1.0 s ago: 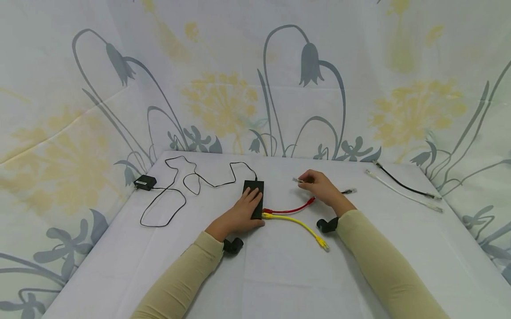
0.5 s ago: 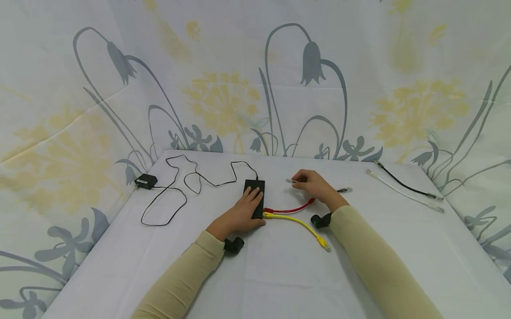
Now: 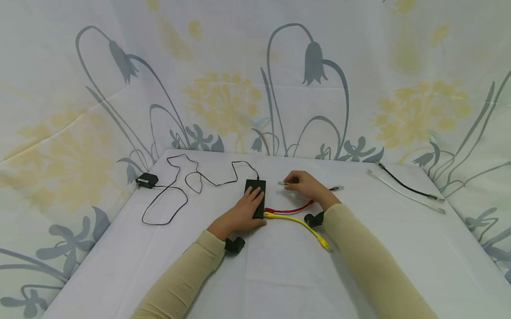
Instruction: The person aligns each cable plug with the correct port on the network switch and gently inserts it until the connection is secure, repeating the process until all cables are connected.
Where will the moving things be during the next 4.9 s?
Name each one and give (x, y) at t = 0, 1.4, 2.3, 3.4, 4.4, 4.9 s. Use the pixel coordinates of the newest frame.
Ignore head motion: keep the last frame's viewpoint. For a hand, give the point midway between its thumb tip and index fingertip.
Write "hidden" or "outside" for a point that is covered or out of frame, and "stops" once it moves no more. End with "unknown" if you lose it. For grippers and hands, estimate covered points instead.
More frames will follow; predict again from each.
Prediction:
short black ethernet cable: (313, 190) (309, 199) (309, 203) (306, 205) stops
right hand: (286, 185) (284, 198) (284, 204) (278, 206) stops

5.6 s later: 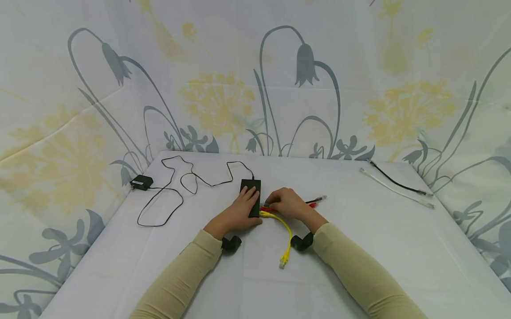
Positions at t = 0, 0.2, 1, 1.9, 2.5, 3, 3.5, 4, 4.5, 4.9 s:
right hand: (269, 204) (269, 204) (269, 204) (268, 204) (268, 204) (274, 198) (289, 187) (304, 181) (314, 179) (323, 177)

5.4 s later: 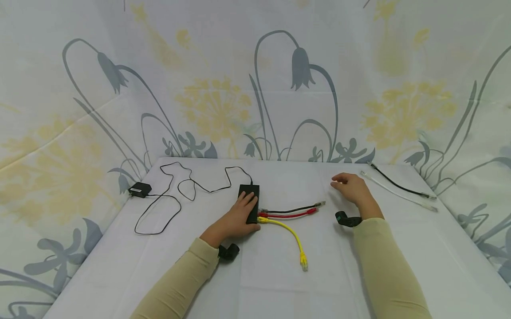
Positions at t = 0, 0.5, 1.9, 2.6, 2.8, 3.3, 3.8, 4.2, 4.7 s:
short white ethernet cable: (398, 195) (398, 195) (398, 195) (399, 196) (396, 196) (394, 197) (391, 199) (384, 197) (377, 196)
right hand: (333, 181) (344, 179) (370, 181) (370, 184) (366, 183) (359, 188) (356, 189) (351, 187) (345, 182)

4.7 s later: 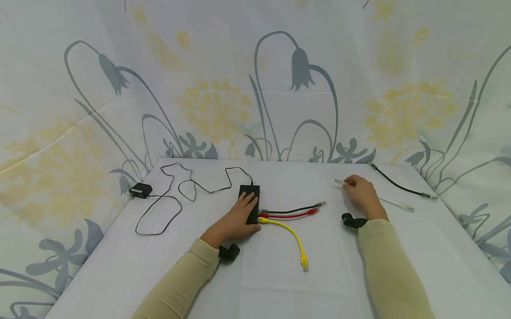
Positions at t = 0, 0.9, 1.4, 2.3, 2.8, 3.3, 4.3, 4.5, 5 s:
short white ethernet cable: (377, 196) (367, 193) (360, 192) (344, 191) (337, 192) (330, 191) (317, 191) (314, 191) (308, 193)
right hand: (346, 183) (336, 177) (331, 179) (315, 184) (308, 186) (303, 187) (293, 192) (291, 193) (284, 196)

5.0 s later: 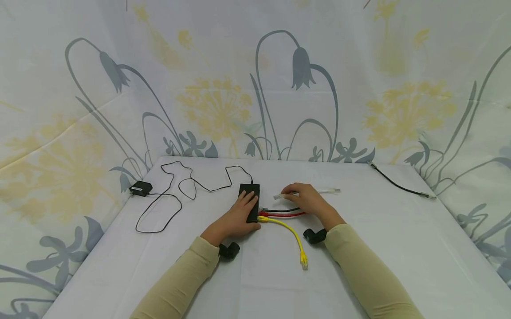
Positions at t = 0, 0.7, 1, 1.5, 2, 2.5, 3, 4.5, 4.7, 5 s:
short white ethernet cable: (308, 192) (301, 192) (300, 193) (297, 196) (295, 198) (296, 200) (296, 203) stops
right hand: (284, 195) (277, 194) (276, 196) (273, 198) (269, 200) (271, 201) (272, 203) stops

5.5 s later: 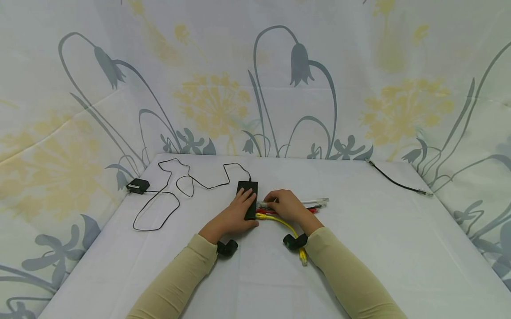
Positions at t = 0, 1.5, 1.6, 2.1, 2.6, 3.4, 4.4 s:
right hand: (267, 203) (265, 202) (265, 202) (265, 202) (266, 202) (280, 193) (312, 180)

